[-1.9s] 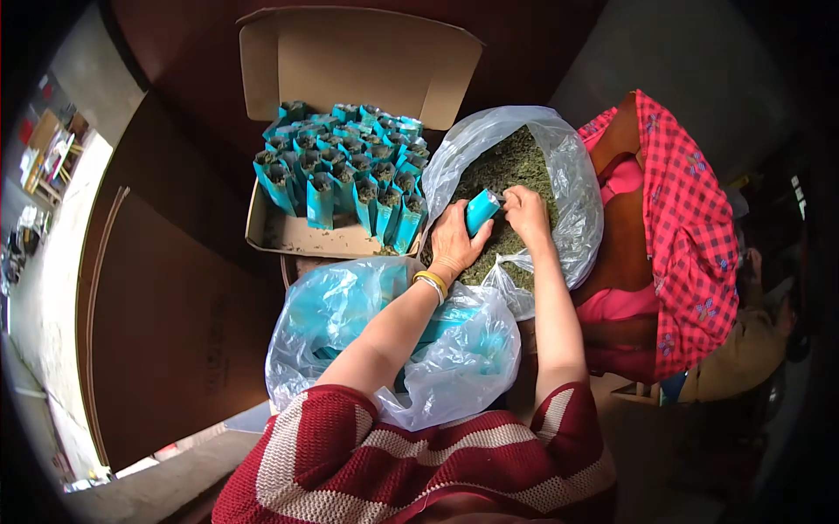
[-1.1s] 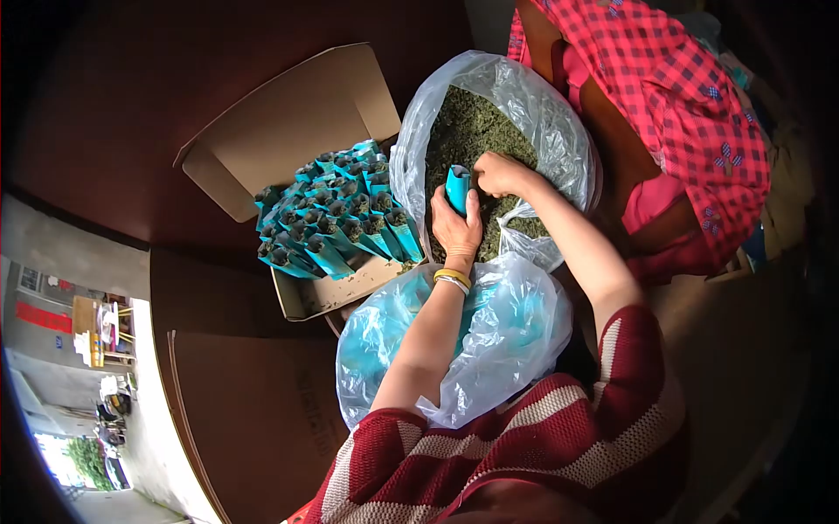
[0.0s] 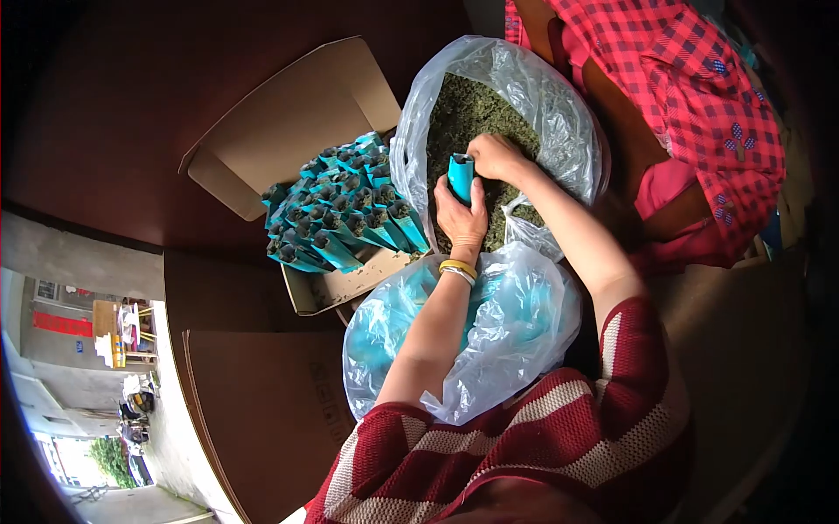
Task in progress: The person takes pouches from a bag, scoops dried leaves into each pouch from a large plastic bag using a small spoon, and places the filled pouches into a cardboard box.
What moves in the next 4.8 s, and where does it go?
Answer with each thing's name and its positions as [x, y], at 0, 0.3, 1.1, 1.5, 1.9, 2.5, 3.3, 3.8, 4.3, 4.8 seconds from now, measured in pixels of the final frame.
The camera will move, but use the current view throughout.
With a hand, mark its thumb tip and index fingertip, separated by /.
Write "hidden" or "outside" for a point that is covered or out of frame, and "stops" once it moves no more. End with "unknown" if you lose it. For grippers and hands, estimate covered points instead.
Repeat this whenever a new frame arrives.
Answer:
right hand: [477, 157]/[478, 157] [485, 133]/[480, 133] [483, 136]/[474, 131] [481, 161]/[472, 160] [488, 141]/[486, 141] [484, 133]/[477, 129] [482, 128]/[474, 125] [475, 152]/[469, 147] [462, 159]/[458, 160] [475, 157]/[471, 154]

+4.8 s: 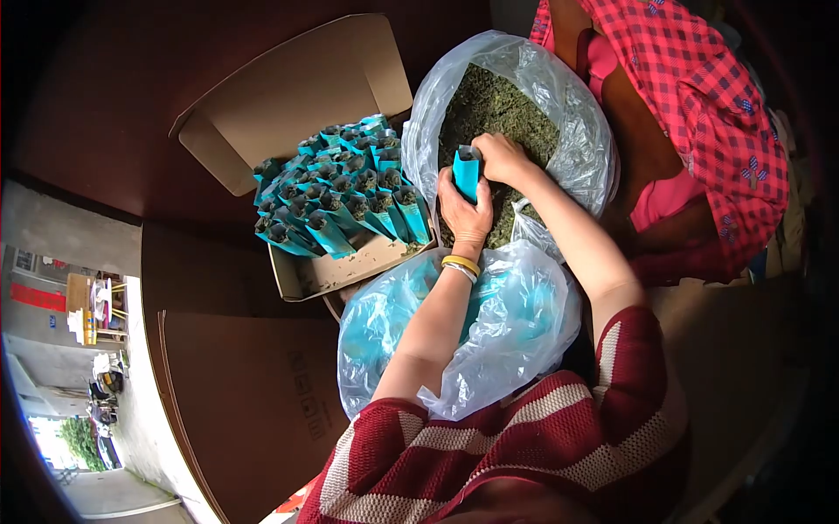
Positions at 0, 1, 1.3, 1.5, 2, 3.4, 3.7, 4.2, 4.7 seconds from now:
small clear plastic spoon: hidden [476, 138] [486, 127] hidden hidden [499, 182] [516, 185] [516, 191] [509, 196]
teal foil pouch: [467, 172] [468, 172] [466, 173] [465, 174] [468, 179] [467, 162] [456, 161] [404, 160] [351, 232]
right hand: [487, 151]/[482, 148] [490, 133]/[482, 133] [502, 116]/[493, 117] [482, 152]/[473, 150] [481, 175]/[469, 171] [529, 190]/[518, 180] [546, 195]/[535, 185] [547, 202]/[535, 191] [539, 204]/[531, 196]

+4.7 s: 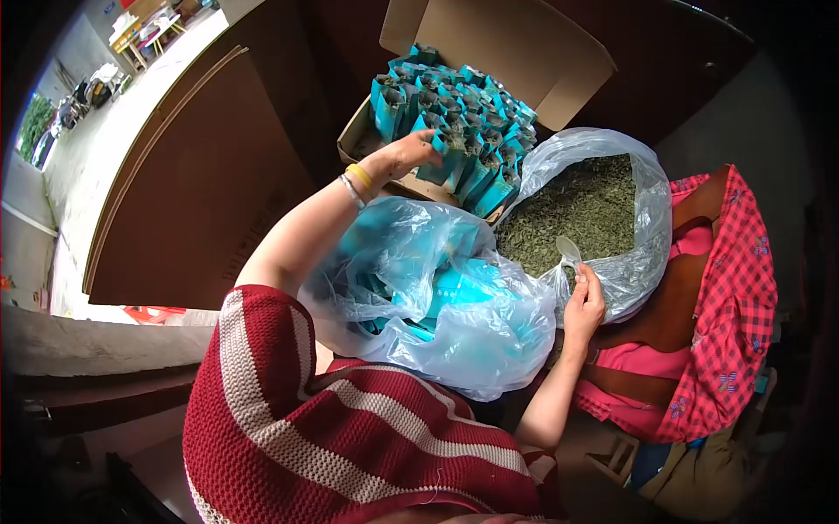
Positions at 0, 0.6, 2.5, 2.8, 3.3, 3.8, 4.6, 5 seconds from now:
small clear plastic spoon: [570, 252] [569, 252] [566, 252] [567, 252] [569, 254] [569, 256] [587, 238] [618, 218]
teal foil pouch: hidden hidden hidden hidden hidden hidden [562, 217] [582, 242]
left hand: [444, 163]/[453, 144] [438, 163]/[449, 152] [434, 149]/[444, 140] [468, 179]/[475, 173] [450, 360]/[465, 351] [465, 370]/[482, 359] [532, 233]/[532, 233] [560, 257]/[564, 256]
right hand: [583, 276]/[582, 266] [584, 277]/[581, 266] [579, 279]/[579, 267] [579, 280]/[579, 268] [579, 280]/[579, 269] [578, 284]/[579, 271] [593, 263]/[593, 251] [613, 248]/[612, 234]

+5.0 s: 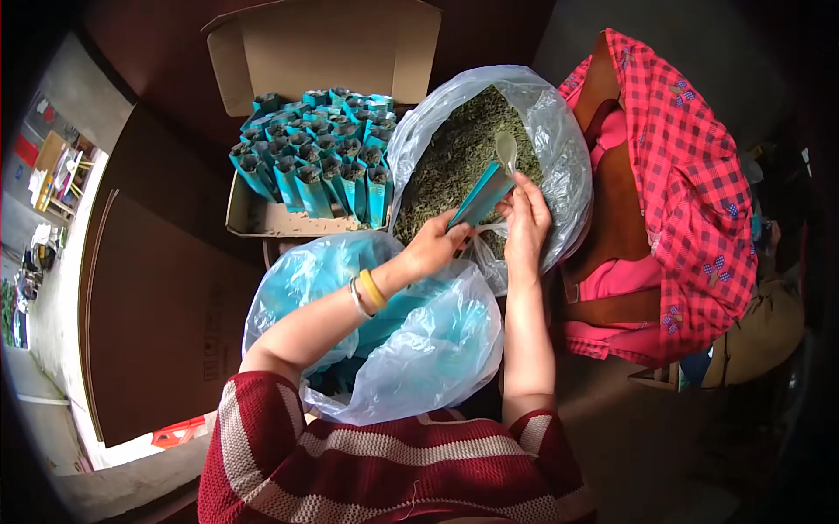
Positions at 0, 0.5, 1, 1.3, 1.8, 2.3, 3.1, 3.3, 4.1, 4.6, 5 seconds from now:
small clear plastic spoon: [507, 155] [476, 142] [456, 156] [455, 164] [442, 167] [443, 153] [452, 161] [459, 159] [465, 193] [496, 168] [495, 171]
teal foil pouch: [481, 199] [466, 191] [460, 202] [465, 210] [460, 209] [456, 205] [455, 206] [454, 206] [445, 200] [467, 178] [466, 181]
left hand: [464, 227]/[471, 222] [454, 220]/[448, 194] [459, 221]/[445, 195] [479, 237]/[458, 196] [478, 240]/[459, 193] [474, 230]/[458, 187] [471, 225]/[453, 193] [470, 223]/[449, 193] [459, 210]/[437, 186] [480, 187]/[449, 171] [480, 190]/[449, 171]
right hand: [517, 187]/[511, 174] [499, 173]/[490, 161] [488, 184]/[478, 174] [485, 194]/[476, 183] [478, 198]/[467, 178] [474, 180]/[465, 167] [475, 185]/[469, 174] [478, 184]/[473, 174] [464, 179]/[463, 178] [511, 170]/[511, 169] [508, 182]/[514, 177]

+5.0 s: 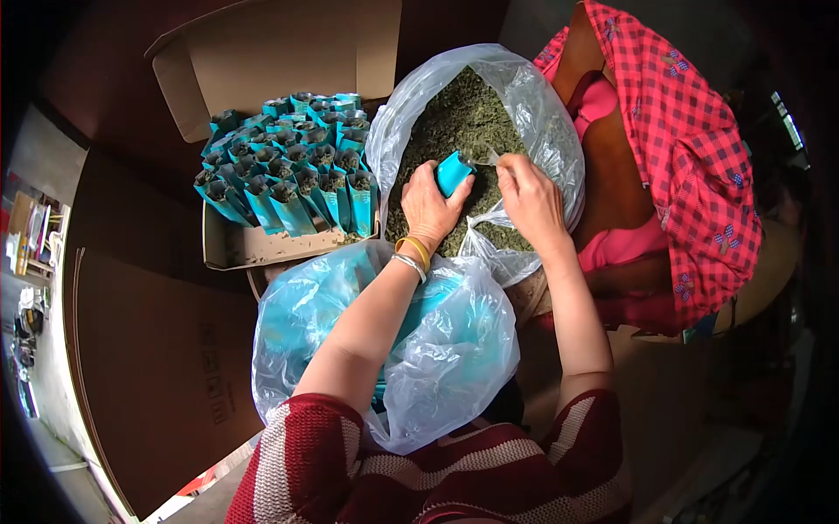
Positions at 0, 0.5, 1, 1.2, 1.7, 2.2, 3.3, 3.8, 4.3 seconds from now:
small clear plastic spoon: [486, 160] [472, 160] [480, 127] [478, 146] [459, 150] [474, 147] [479, 140] [466, 129] [479, 142]
right hand: [503, 170]/[507, 163] [487, 154]/[489, 157] [498, 131]/[497, 131] [503, 157]/[503, 151] [464, 133]/[463, 138] [498, 149]/[500, 150] [496, 148]/[499, 148] [483, 123]/[484, 128] [493, 149]/[496, 149]

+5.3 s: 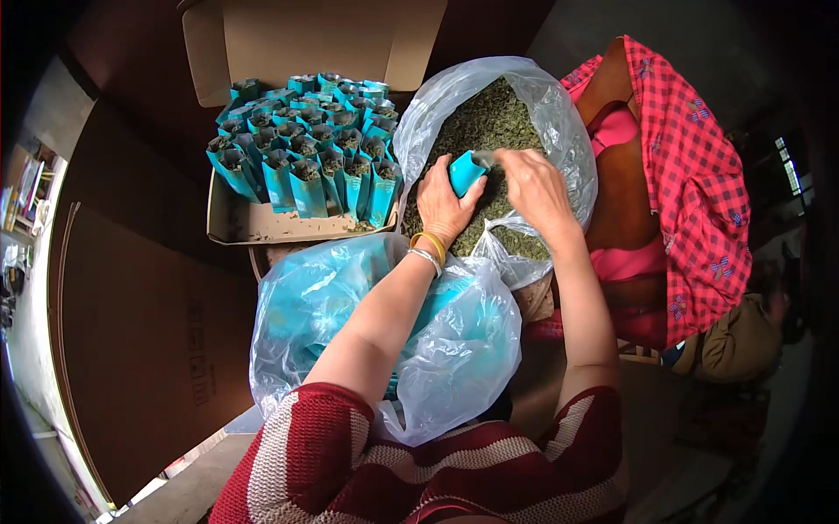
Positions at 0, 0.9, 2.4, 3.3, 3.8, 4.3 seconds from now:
small clear plastic spoon: [486, 159] [507, 160] [498, 147] [486, 143] [479, 141] [477, 160]
right hand: [506, 166]/[498, 156] [518, 164]/[519, 171] [513, 145]/[509, 147] [497, 162]/[483, 159] [493, 140]/[489, 139] [499, 173]/[491, 166]

